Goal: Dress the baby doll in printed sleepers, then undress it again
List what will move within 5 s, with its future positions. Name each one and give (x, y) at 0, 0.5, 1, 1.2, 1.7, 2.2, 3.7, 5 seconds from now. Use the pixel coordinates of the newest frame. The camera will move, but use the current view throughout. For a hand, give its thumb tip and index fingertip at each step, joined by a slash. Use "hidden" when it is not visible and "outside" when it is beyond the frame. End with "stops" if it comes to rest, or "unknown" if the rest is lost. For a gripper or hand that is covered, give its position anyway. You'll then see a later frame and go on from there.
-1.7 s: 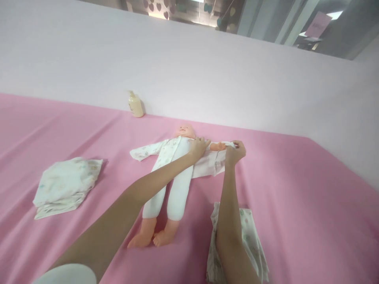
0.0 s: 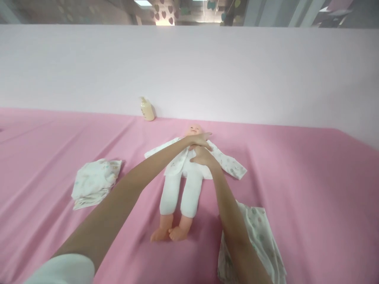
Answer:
white printed baby top: (189, 158) (193, 153) (187, 160) (183, 161) (181, 167) (177, 187) stops
white printed baby pants: (252, 243) (252, 243) (252, 243) (252, 243) (252, 243) (252, 242) (250, 239) outside
left hand: (208, 146)/(211, 137) (193, 136)/(192, 134) (180, 175)/(176, 159) (178, 177)/(178, 165) (156, 171)/(163, 173) (148, 252)/(154, 229) outside unknown
right hand: (193, 160)/(189, 150) (182, 174)/(165, 166) (183, 154)/(179, 149) (180, 161)/(182, 157) (211, 177)/(211, 169) outside/(245, 282) outside unknown

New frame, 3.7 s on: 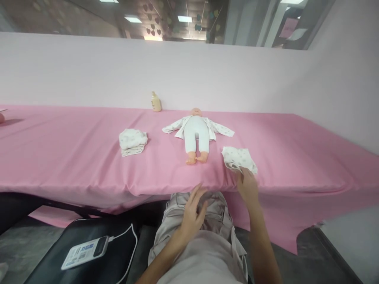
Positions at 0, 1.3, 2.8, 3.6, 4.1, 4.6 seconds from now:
white printed baby pants: (239, 159) (213, 176) (199, 169) (198, 166) (202, 166) (203, 166)
left hand: (205, 203)/(207, 189) (183, 138)/(186, 133) (192, 143)/(194, 145) (189, 140)/(193, 141) (190, 148)/(193, 144) (191, 149)/(194, 146)
right hand: (238, 173)/(236, 170) (265, 158)/(266, 150) (195, 149)/(196, 148) (194, 148)/(193, 148) (195, 140)/(196, 139) (195, 140)/(193, 141)

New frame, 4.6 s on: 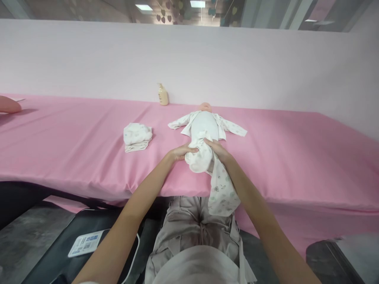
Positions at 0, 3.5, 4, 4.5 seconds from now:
left hand: (198, 148)/(202, 145) (187, 133)/(192, 137) (187, 140)/(188, 137) (195, 138)/(199, 137)
right hand: (203, 139)/(201, 140) (192, 149)/(188, 142) (210, 142)/(208, 139) (203, 148)/(205, 151)

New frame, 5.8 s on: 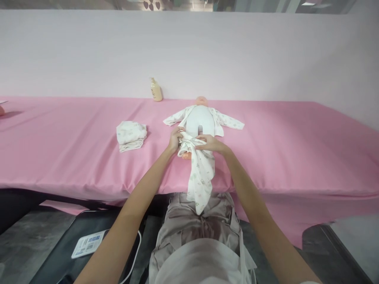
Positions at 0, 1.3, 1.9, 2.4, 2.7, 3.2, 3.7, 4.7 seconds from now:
white printed baby pants: (200, 162) (196, 154) (197, 152) (198, 153) (200, 147) (197, 148) stops
left hand: (183, 135)/(184, 132) (192, 137)/(189, 135) (196, 138)/(191, 135) (194, 139)/(193, 130) (194, 136)/(194, 132) (194, 138)/(195, 134) (196, 146)/(197, 136) (195, 143)/(196, 135)
right hand: (195, 149)/(196, 142) (199, 137)/(202, 135) (199, 136)/(200, 131) (200, 145)/(199, 141) (201, 135)/(200, 134) (199, 141)/(198, 137) (200, 135)/(195, 135) (200, 132)/(199, 130)

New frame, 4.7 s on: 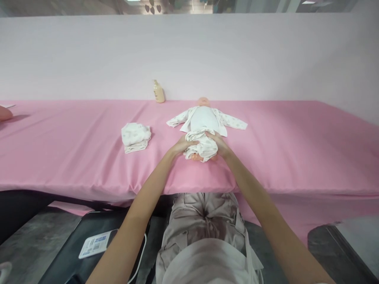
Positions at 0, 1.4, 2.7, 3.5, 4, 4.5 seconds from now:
left hand: (200, 143)/(200, 136) (197, 138)/(199, 135) (197, 151)/(202, 142) (199, 149)/(202, 139) (198, 147)/(202, 138) (198, 141)/(201, 137)
right hand: (204, 132)/(203, 130) (202, 139)/(198, 133) (205, 141)/(201, 132) (206, 143)/(202, 128) (206, 134)/(204, 130) (218, 140)/(212, 134)

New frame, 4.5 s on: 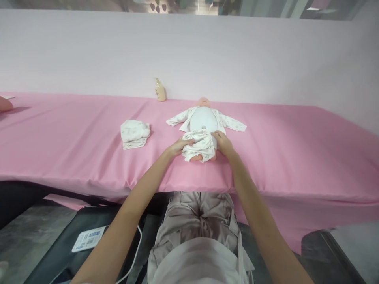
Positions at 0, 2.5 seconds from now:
white printed baby pants: (200, 146) (207, 141)
left hand: (196, 141)/(199, 137) (219, 152)/(218, 149)

